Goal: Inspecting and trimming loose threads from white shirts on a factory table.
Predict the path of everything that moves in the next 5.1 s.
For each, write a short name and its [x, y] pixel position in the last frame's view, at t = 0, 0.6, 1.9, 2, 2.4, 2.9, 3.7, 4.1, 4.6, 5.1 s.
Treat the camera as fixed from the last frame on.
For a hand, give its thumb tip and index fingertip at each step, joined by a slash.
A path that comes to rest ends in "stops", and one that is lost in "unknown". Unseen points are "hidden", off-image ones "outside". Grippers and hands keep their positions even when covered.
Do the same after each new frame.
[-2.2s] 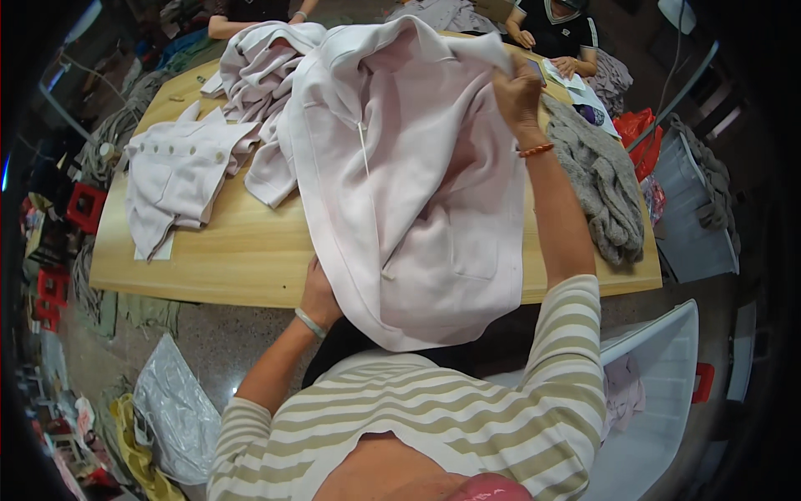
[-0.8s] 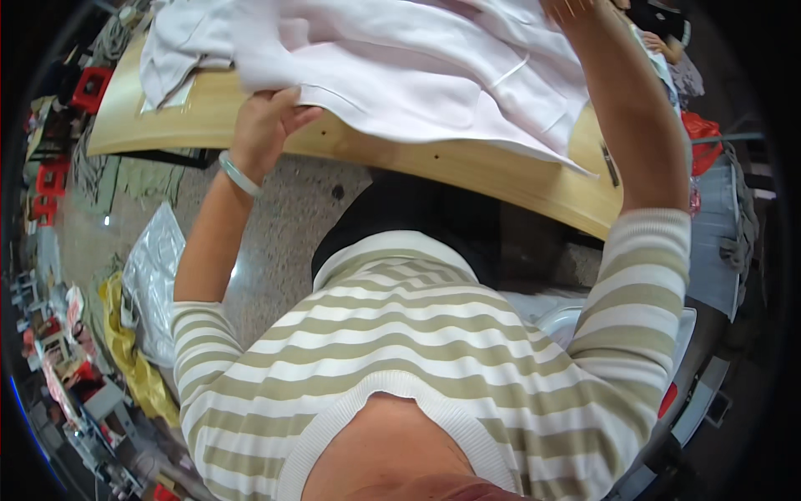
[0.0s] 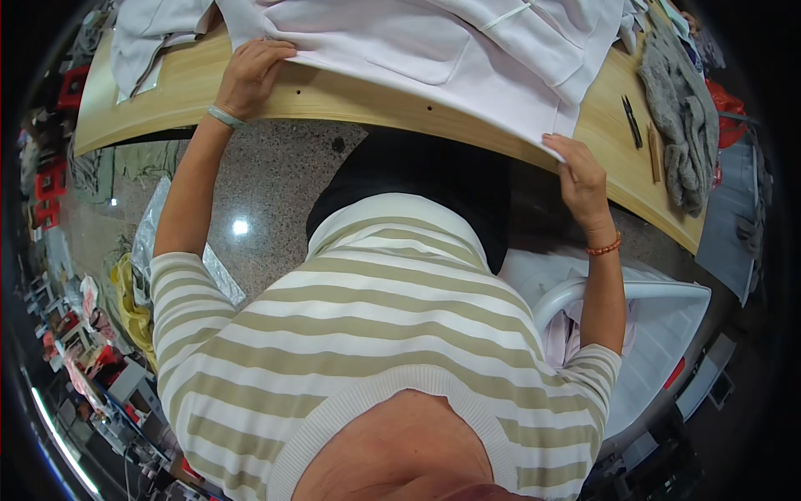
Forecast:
pale pink-white buttoned cardigan: [425, 50] [424, 40] outside [475, 11] [466, 68] [493, 66] [511, 63] [515, 56] stops
black thread snips: [632, 121] [632, 121] [632, 121] [632, 121] [632, 121] [631, 118] [620, 129] [611, 124] stops
left hand: [276, 62]/[291, 49] [291, 91]/[288, 91] unknown
right hand: [562, 159]/[550, 137] [588, 141]/[587, 140] unknown

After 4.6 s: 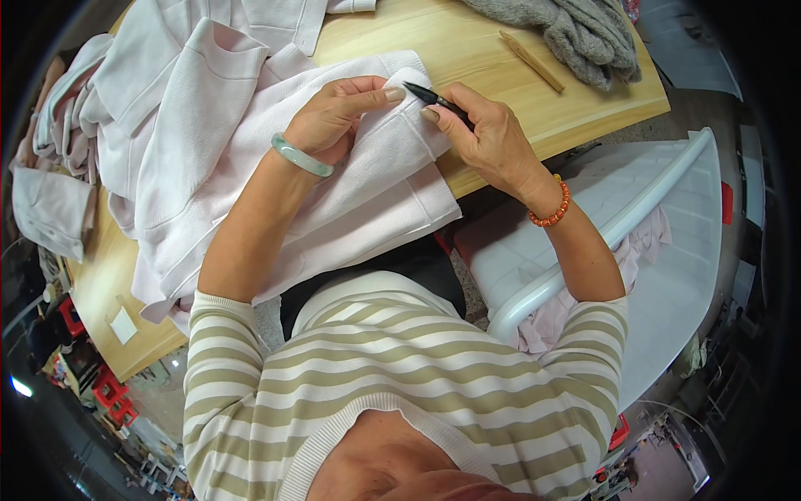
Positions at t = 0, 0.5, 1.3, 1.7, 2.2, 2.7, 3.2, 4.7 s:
pale pink-white buttoned cardigan: [269, 169] [273, 169] [274, 192] [266, 205] [262, 211] [261, 206] [247, 210] [226, 222]
black thread snips: [438, 103] [438, 110] [456, 45] [381, 129] [373, 135] [364, 113] [370, 95] [263, 160]
left hand: [395, 93]/[405, 96] [395, 93]/[405, 96] [326, 156]/[326, 138] [315, 156]/[329, 137] [315, 154]/[332, 138] [318, 159]/[334, 143] [244, 217]/[246, 197] [217, 204]/[231, 188]
right hand: [431, 115]/[446, 111] [433, 122]/[442, 109] [430, 64]/[434, 63] [377, 145]/[383, 125] [365, 155]/[372, 135] [355, 135]/[350, 109] [352, 121]/[355, 116] [260, 180]/[250, 159]

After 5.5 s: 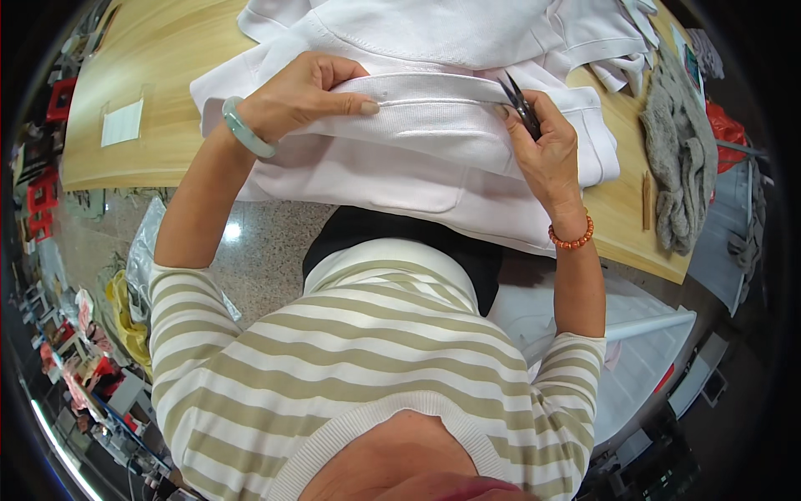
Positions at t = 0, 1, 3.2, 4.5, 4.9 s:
pale pink-white buttoned cardigan: [407, 119] [370, 106] [426, 111] [427, 109] [423, 120]
black thread snips: [521, 105] [434, 108] [631, 189] hidden hidden
left hand: [376, 110]/[378, 99] [340, 129]/[348, 121] [289, 133]/[288, 126] [262, 68]/[274, 58] [259, 102]/[276, 82]
right hand: [506, 113]/[512, 100] [422, 119]/[433, 112] [628, 183]/[636, 185] [600, 144]/[595, 130] [595, 182]/[600, 160]

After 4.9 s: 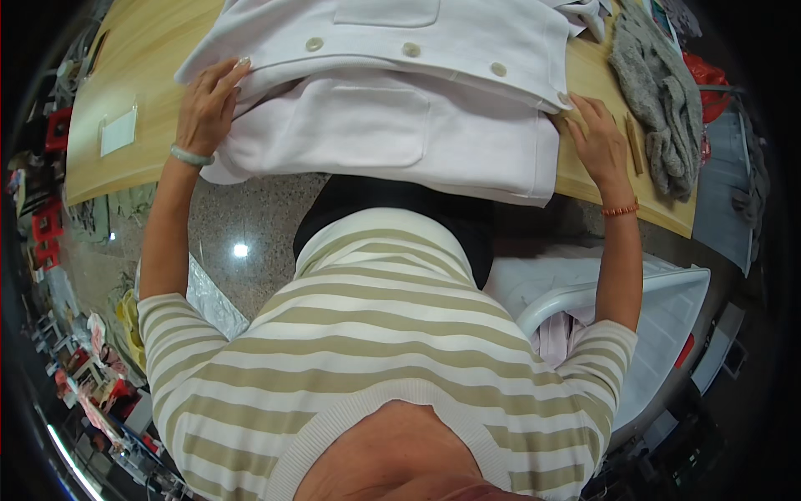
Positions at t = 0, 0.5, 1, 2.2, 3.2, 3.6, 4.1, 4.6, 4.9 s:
pale pink-white buttoned cardigan: [382, 81] [376, 101] [392, 64] [327, 63] [340, 63] [331, 64] [384, 47] [367, 46] [335, 55]
left hand: [234, 90]/[247, 70] [251, 161]/[275, 147] [203, 137]/[210, 125] [258, 114]/[264, 107] [262, 117]/[268, 108] [257, 119]/[260, 114] [257, 122]/[254, 119] [258, 115]/[254, 116] [234, 65]/[251, 67]
right hand: [573, 126]/[572, 101] [558, 187]/[534, 162] [585, 161]/[575, 150] [263, 97]/[268, 88] [264, 94]/[267, 92] [267, 115]/[267, 105] [261, 111]/[262, 100] [266, 96]/[265, 90] [264, 99]/[257, 93]

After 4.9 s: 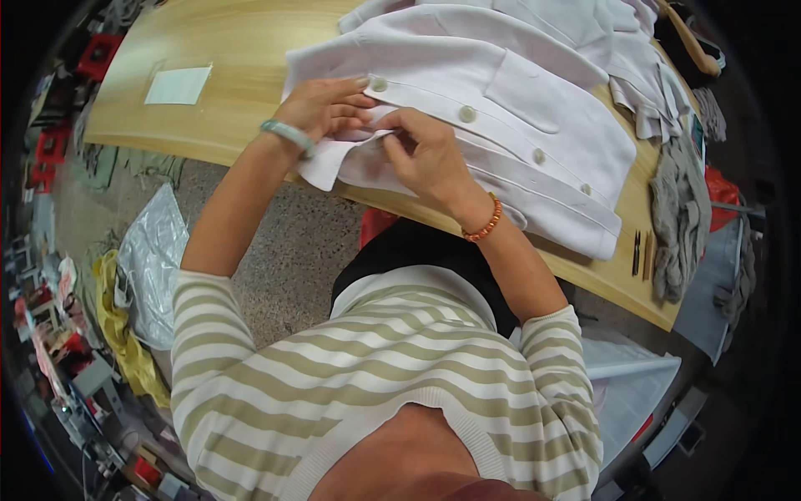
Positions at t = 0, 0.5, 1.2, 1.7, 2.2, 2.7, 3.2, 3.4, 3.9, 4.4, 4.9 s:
left hand: [360, 81]/[370, 89] [378, 69]/[380, 76] [383, 98]/[387, 98] [382, 130]/[385, 107] [381, 110]/[383, 104] [385, 105]/[387, 103] [385, 108]/[385, 102] [384, 109]/[386, 104] [388, 109]/[393, 107] [389, 106]/[392, 104] [388, 109]/[392, 113]
right hand: [389, 137]/[385, 127] [386, 134]/[388, 125] [405, 116]/[404, 97] [405, 116]/[406, 97] [411, 121]/[404, 108] [419, 119]/[405, 102] [423, 117]/[405, 99] [423, 113]/[405, 103] [422, 121]/[409, 112] [417, 123]/[410, 110] [421, 126]/[404, 115]

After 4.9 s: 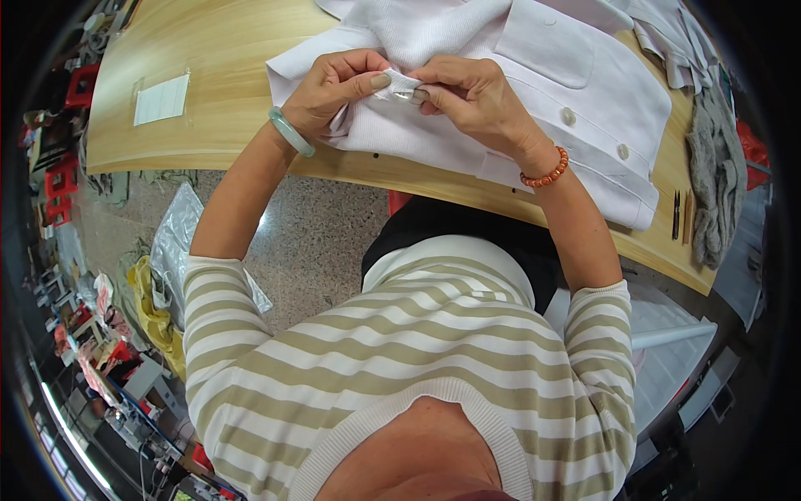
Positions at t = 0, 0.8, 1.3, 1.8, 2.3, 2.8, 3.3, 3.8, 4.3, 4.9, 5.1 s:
pale pink-white buttoned cardigan: [488, 88] [492, 87] [487, 92] [497, 87] [534, 84] [534, 84] [541, 82] [556, 84] [547, 90] [511, 82] [509, 86]
left hand: [383, 78]/[390, 82] [391, 73]/[396, 68] [385, 83]/[393, 48] [451, 118]/[446, 102] [425, 120]/[431, 108] [434, 106]/[443, 93] [441, 68]/[442, 62] [436, 68]/[431, 64] [431, 85]/[431, 74] [456, 92]/[468, 86] [456, 91]/[467, 85]
right hand: [426, 91]/[405, 82] [413, 78]/[409, 79] [474, 109]/[478, 101] [475, 108]/[481, 104] [460, 122]/[466, 112] [460, 125]/[460, 113] [460, 115]/[458, 101] [454, 109]/[455, 93] [455, 113]/[460, 110] [495, 111]/[485, 92] [503, 109]/[488, 86]

